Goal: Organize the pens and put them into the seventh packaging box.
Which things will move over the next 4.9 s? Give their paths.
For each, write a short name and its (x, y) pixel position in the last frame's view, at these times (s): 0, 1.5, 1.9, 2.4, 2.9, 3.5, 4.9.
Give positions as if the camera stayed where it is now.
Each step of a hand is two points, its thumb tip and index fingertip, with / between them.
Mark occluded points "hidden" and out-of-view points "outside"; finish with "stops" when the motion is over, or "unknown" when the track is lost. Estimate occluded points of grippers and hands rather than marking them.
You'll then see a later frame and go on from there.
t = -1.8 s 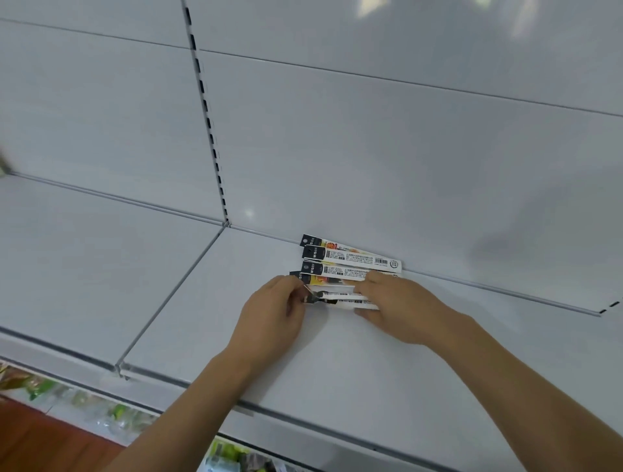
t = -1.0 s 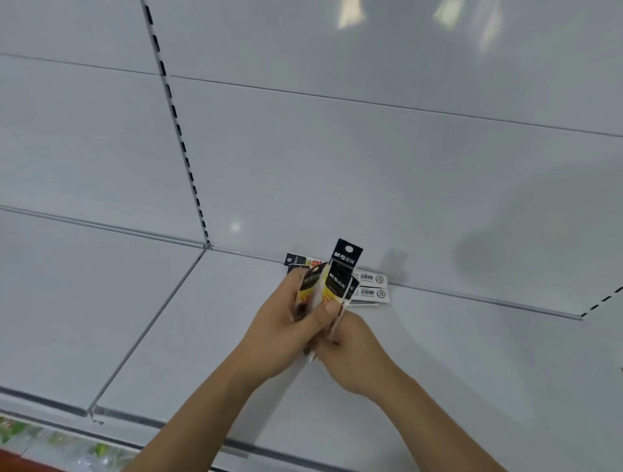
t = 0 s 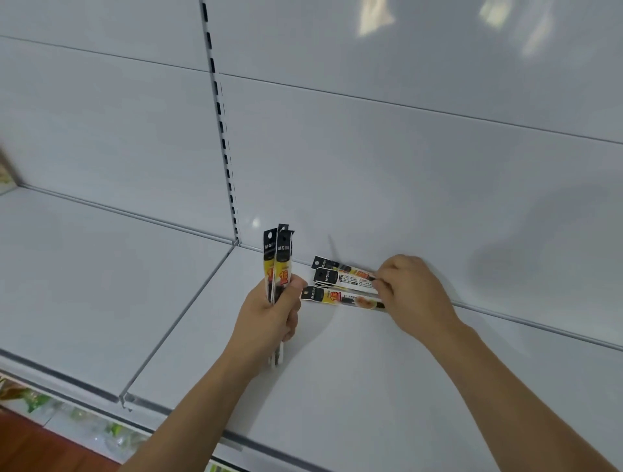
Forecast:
bunch of pen refill packs: (277, 292) (274, 293) (269, 294) (267, 293) (280, 303) (328, 312) outside
bunch of pen refill packs: (356, 286) (348, 292) (342, 289) (340, 284) (353, 286) (437, 337) hidden
left hand: (298, 284)/(300, 293) (302, 282)/(300, 307) (298, 283)/(302, 299) (297, 275)/(305, 296) (300, 282)/(309, 302) (343, 315)/(340, 326) outside
right hand: (378, 281)/(374, 284) (354, 316)/(363, 305) (361, 306)/(370, 305) (361, 302)/(369, 300) (364, 296)/(370, 295) (363, 306)/(359, 301) outside

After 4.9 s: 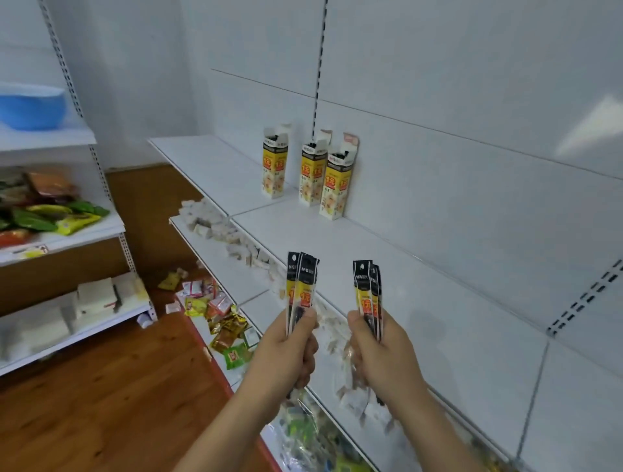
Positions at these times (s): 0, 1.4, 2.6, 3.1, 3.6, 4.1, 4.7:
bunch of pen refill packs: (300, 311) (263, 198) (256, 193) (254, 184) stops
bunch of pen refill packs: (371, 313) (277, 198) stops
pair of pen refill packs: hidden hidden hidden (287, 206) (289, 153) (275, 97) (276, 127)
left hand: (312, 309)/(310, 328) (282, 213)/(281, 211) (277, 164)/(279, 149) (270, 164)/(268, 130) (269, 153)/(267, 140) (265, 156)/(276, 138) (265, 153)/(278, 136)
right hand: (352, 316)/(361, 339) (295, 218)/(293, 225) (270, 210)/(280, 220) (287, 203)/(289, 205) (289, 151)/(287, 153) (275, 98)/(275, 95) (277, 133)/(270, 125)

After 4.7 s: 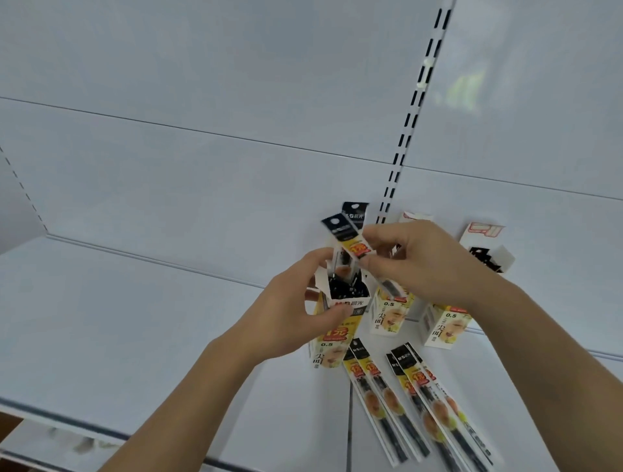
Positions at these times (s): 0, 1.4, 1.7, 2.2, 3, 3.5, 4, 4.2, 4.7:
open yellow refill box: (340, 321) (339, 322) (337, 321) (339, 321) (337, 321) (338, 319) (332, 311) stops
pair of pen refill packs: (358, 248) (388, 203) (387, 208) (356, 255) (346, 278) (347, 274) hidden hidden hidden
left hand: (351, 309)/(337, 253) (348, 309)/(340, 277) (345, 307)/(338, 276) (350, 307)/(339, 263) (346, 303)/(336, 252) (347, 300)/(338, 246) (340, 289)/(331, 245) stops
right hand: (361, 258)/(345, 248) (387, 189)/(377, 177) (382, 201)/(374, 190) (352, 257)/(351, 247) (341, 266)/(326, 266) (344, 258)/(328, 261) (369, 240)/(359, 229) (389, 272)/(378, 270) (368, 381)/(388, 384)

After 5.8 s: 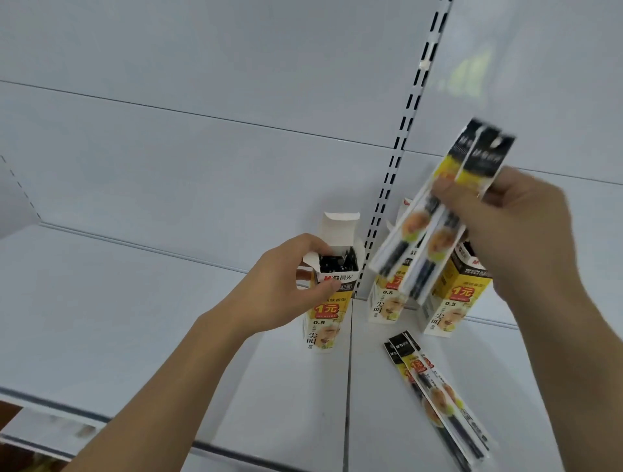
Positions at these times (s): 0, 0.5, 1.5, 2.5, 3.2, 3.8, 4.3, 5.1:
bunch of pen refill packs: (443, 211) (357, 203) hidden hidden hidden hidden hidden hidden
left hand: (337, 283)/(333, 256) (335, 282)/(330, 260) (337, 282)/(317, 246) (333, 280)/(321, 239) (334, 281)/(328, 236) (342, 283)/(335, 239) (342, 283)/(336, 243) (342, 282)/(335, 237)
right hand: (443, 179)/(445, 187) (352, 192)/(350, 190) (331, 243)/(316, 245) (328, 243)/(309, 249) (382, 169)/(359, 159) (372, 175)/(347, 150) (348, 221)/(316, 179) (345, 250)/(335, 234)

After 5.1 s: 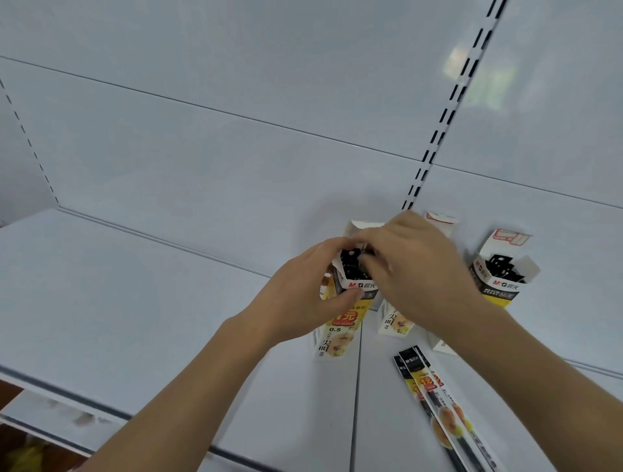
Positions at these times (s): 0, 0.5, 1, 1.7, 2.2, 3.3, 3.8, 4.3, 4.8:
open yellow refill box: (345, 308) (343, 307) (343, 304) (340, 291) (337, 294) (335, 282) (336, 271) (357, 273) (357, 273)
left hand: (360, 292)/(356, 246) (360, 286)/(353, 246) (353, 281)/(353, 243) (347, 279)/(341, 226) (346, 277)/(340, 228) (340, 261)/(337, 216) (338, 261)/(331, 207) (365, 284)/(360, 246) (426, 374)/(408, 349)
right hand: (365, 260)/(356, 243) (358, 275)/(355, 266) (357, 280)/(356, 259) (352, 240)/(347, 243) (346, 243)/(325, 247) (368, 230)/(360, 215) (367, 276)/(375, 245) (392, 300)/(397, 265) (451, 371)/(448, 345)

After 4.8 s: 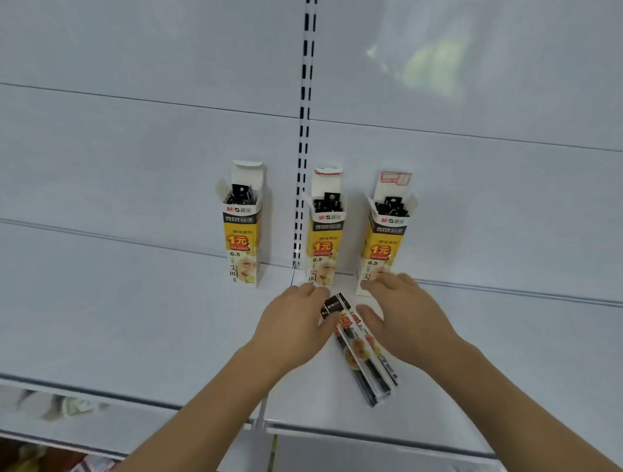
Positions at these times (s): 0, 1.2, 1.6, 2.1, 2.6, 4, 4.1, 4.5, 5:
open yellow refill box: (325, 241) (323, 241) (316, 256) (320, 275) stops
pair of pen refill packs: hidden (371, 309) (412, 178) (372, 152) (376, 156) (345, 213) (343, 215) (335, 217) (338, 226)
left hand: (338, 312)/(328, 296) (328, 241)/(303, 213) (319, 258)/(306, 230) (321, 284)/(315, 241) (315, 282)/(308, 238) (316, 283)/(312, 243) stops
right hand: (359, 306)/(363, 287) (366, 302)/(377, 321) (396, 184)/(393, 177) (355, 157)/(353, 149) (353, 167)/(351, 156) (322, 218)/(321, 225) (318, 225)/(316, 230) (323, 217)/(341, 227) (330, 229)/(347, 239)

